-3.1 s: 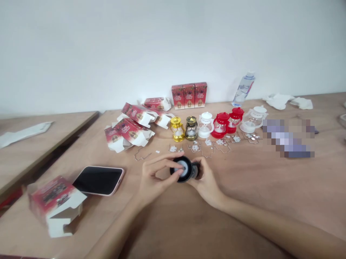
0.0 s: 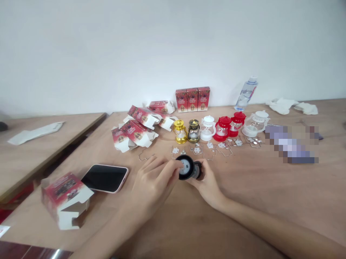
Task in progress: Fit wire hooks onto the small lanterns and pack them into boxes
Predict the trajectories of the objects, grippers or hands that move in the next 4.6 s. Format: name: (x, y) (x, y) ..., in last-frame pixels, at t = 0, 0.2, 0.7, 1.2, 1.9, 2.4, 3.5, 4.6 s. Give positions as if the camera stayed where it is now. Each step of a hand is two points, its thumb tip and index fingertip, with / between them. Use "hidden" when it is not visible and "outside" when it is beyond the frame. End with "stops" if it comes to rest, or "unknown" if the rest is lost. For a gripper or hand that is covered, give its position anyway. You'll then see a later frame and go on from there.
black mini lantern: (189, 168) (189, 168) (189, 167) (190, 169) (189, 165) (189, 163) (187, 163) (195, 196)
bent wire hook: (146, 156) (146, 156) (146, 156) (146, 156) (154, 159) (160, 161) (164, 174) (168, 170)
left hand: (175, 170)/(180, 169) (176, 171)/(182, 172) (178, 171)/(183, 169) (182, 174)/(185, 176) (146, 160)/(146, 161) (152, 151)/(152, 153) (168, 152)/(170, 157) (178, 153)/(177, 158)
right hand: (183, 177)/(193, 166) (184, 177)/(193, 167) (184, 176)/(193, 166) (183, 177)/(193, 166) (184, 177)/(192, 164) (184, 177)/(191, 161) (188, 172)/(192, 166) (186, 172)/(182, 173)

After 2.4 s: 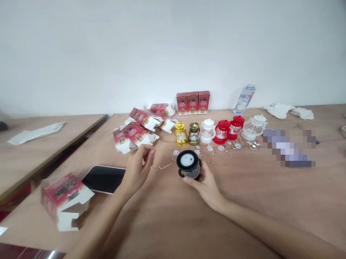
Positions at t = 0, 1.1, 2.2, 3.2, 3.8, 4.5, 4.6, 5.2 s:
black mini lantern: (189, 165) (188, 165) (195, 198) (198, 197) stops
bent wire hook: (161, 163) (166, 175) (170, 171) (173, 174) (173, 173) (174, 175) stops
left hand: (153, 152)/(154, 155) (170, 154)/(171, 158) (179, 155)/(178, 160) (182, 158)/(181, 161) (181, 156)/(180, 159) (183, 159)/(183, 162) stops
right hand: (184, 179)/(191, 163) (189, 174)/(193, 168) (186, 174)/(183, 175) (188, 171)/(185, 174) stops

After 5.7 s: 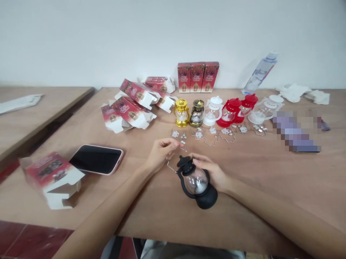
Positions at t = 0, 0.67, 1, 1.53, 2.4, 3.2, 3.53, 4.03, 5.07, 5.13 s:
black mini lantern: (196, 182) (188, 186) (188, 174) (189, 177) (189, 174) (193, 159) (196, 154) (199, 151) (209, 150) (209, 150)
bent wire hook: (172, 158) (169, 157) (166, 156) (166, 164) (163, 155) (188, 163) (197, 160) (208, 149) (218, 157) (219, 157)
red cardboard lantern box: (52, 178) (52, 178) (52, 178) (52, 178) (52, 178) (52, 178) (60, 168) (72, 152) (140, 136) (140, 136)
left hand: (181, 142)/(181, 147) (179, 141)/(176, 145) (177, 139)/(173, 144) (185, 149)/(179, 154) (178, 139)/(171, 144) unknown
right hand: (192, 161)/(188, 162) (198, 191)/(178, 173) (191, 165)/(178, 164) (191, 166)/(180, 163) (193, 171)/(181, 162) (183, 173)/(188, 151) (188, 170)/(193, 141) (196, 160)/(200, 140) unknown

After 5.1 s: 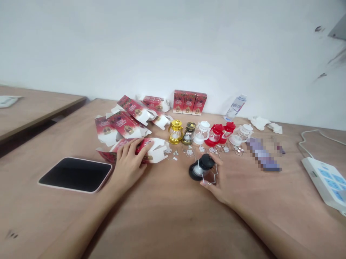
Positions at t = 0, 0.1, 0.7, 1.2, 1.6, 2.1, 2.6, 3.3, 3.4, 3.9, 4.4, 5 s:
black mini lantern: (201, 167) (201, 167) (199, 166) (207, 164) stops
bent wire hook: (208, 174) (209, 174) (201, 172) hidden hidden hidden hidden hidden hidden hidden hidden hidden
red cardboard lantern box: (136, 151) (136, 151) (137, 149) (147, 156) (147, 157) (151, 159) (147, 163) (146, 165) (145, 168) (145, 167) (152, 167) (153, 171)
left hand: (143, 158)/(151, 143) (142, 158)/(151, 143) (144, 157)/(150, 140) (152, 164)/(158, 156) (155, 168)/(168, 168) (160, 172)/(171, 170) (164, 180)/(162, 180) (170, 188)/(174, 171) (170, 184)/(175, 168) (164, 176)/(166, 173) (170, 187)/(175, 166) (162, 179)/(170, 171)

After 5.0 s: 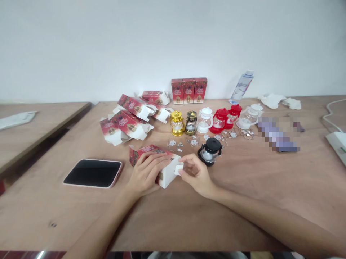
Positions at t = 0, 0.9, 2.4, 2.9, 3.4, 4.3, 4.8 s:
black mini lantern: (210, 152) (210, 152) (170, 149) (169, 162) hidden hidden hidden
red cardboard lantern box: (157, 164) (157, 157) (174, 168) (173, 169) (172, 171) (171, 169) (176, 167)
right hand: (179, 171)/(180, 164) (174, 187)/(167, 180) (170, 156)/(169, 127) (172, 163)/(161, 151) (192, 160)/(167, 156) (178, 174)/(158, 168) (183, 175)/(165, 162)

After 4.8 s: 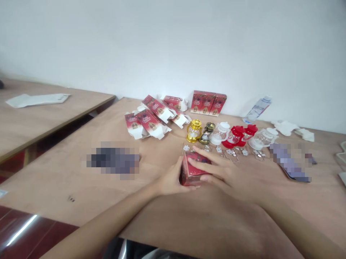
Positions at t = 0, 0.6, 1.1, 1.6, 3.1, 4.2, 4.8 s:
red cardboard lantern box: (194, 170) (196, 168) (260, 84) (230, 106) (242, 105) stops
shiny gold mini lantern: (195, 131) (195, 131) (195, 131) (195, 131) (211, 156) (213, 162) (213, 163)
left hand: (197, 191)/(193, 155) (197, 191)/(194, 156) (196, 195)/(199, 170) (194, 195)/(200, 171) (195, 153)/(195, 151) (214, 154)/(212, 155) (215, 164)/(218, 163)
right hand: (203, 177)/(189, 162) (200, 190)/(190, 159) (274, 99)/(287, 67) (229, 109)/(232, 97) (220, 165)/(208, 162) (205, 169)/(211, 158) (205, 170)/(211, 158)

